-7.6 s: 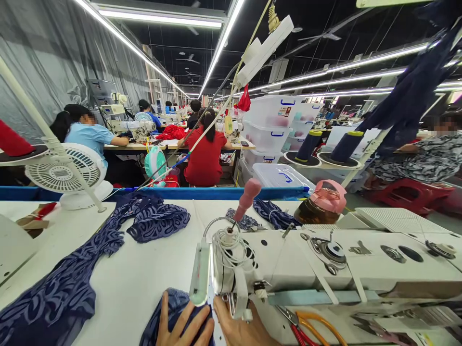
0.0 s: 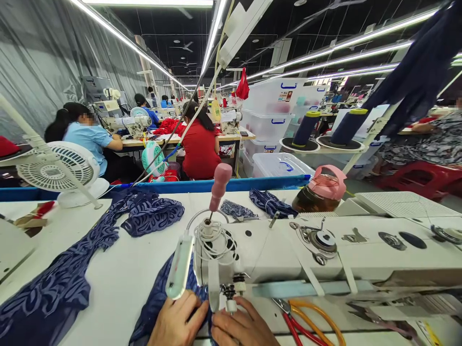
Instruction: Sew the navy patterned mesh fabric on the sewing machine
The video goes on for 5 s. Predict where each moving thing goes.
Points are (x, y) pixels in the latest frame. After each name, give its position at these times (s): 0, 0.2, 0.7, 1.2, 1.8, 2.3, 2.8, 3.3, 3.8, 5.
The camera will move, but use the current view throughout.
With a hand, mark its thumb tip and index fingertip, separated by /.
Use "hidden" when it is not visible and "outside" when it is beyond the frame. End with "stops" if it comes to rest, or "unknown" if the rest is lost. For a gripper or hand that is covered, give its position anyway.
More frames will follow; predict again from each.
navy patterned mesh garment piece: (173, 298) (172, 298) (173, 293) (175, 289) (173, 287) (172, 283) (174, 282) (172, 283) (170, 288) (169, 286)
left hand: (197, 307)/(208, 300) (194, 310)/(207, 303) (199, 304)/(208, 297) (204, 320)/(209, 312) (193, 310)/(208, 305) (202, 314)/(210, 306) (196, 309)/(207, 309) (203, 308)/(212, 301) (202, 319)/(211, 308) (205, 319)/(214, 311)
right hand: (218, 327)/(215, 329) (217, 331)/(215, 330) (215, 323)/(213, 322) (214, 327)/(215, 337) (210, 334)/(211, 337) (215, 326)/(213, 329) (213, 327)/(216, 331) (211, 324)/(213, 319) (211, 334)/(218, 327) (216, 328)/(213, 332)

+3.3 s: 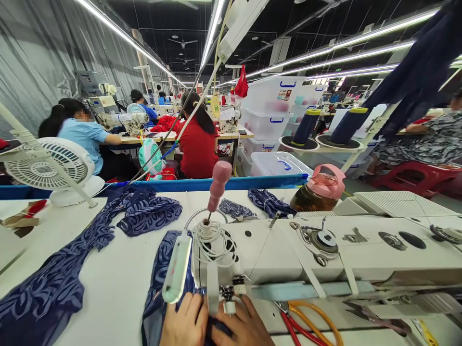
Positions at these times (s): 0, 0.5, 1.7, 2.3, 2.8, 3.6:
navy patterned mesh garment piece: (169, 284) (166, 289) (166, 287) (160, 285) stops
left hand: (201, 309)/(209, 302) (200, 321)/(208, 310) (202, 321)/(211, 312) (195, 311)/(208, 309) (196, 301)/(207, 295) (199, 316)/(209, 303)
right hand: (208, 326)/(210, 321) (208, 335)/(215, 329) (214, 330)/(211, 334) (212, 327)/(208, 321) (214, 324)/(206, 310) (222, 313)/(217, 313)

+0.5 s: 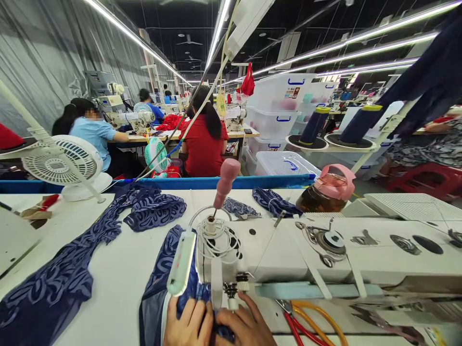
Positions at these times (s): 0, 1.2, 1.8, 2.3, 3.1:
navy patterned mesh garment piece: (170, 284) (170, 281) (164, 279) stops
left hand: (203, 315)/(211, 305) (205, 315)/(214, 308) (198, 306)/(211, 305) (199, 296)/(210, 291) (202, 310)/(212, 299)
right hand: (211, 330)/(218, 324) (217, 325)/(214, 329) (215, 322)/(211, 316) (216, 319)/(209, 305) (225, 310)/(219, 309)

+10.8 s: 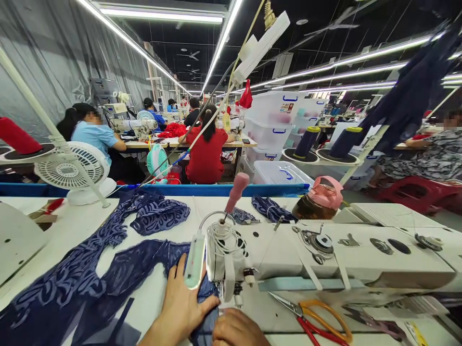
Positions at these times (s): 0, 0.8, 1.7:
left hand: (212, 293)/(208, 264) (199, 309)/(213, 295) (198, 298)/(211, 281)
right hand: (215, 341)/(217, 343) (226, 308)/(216, 293) (223, 321)/(219, 313)

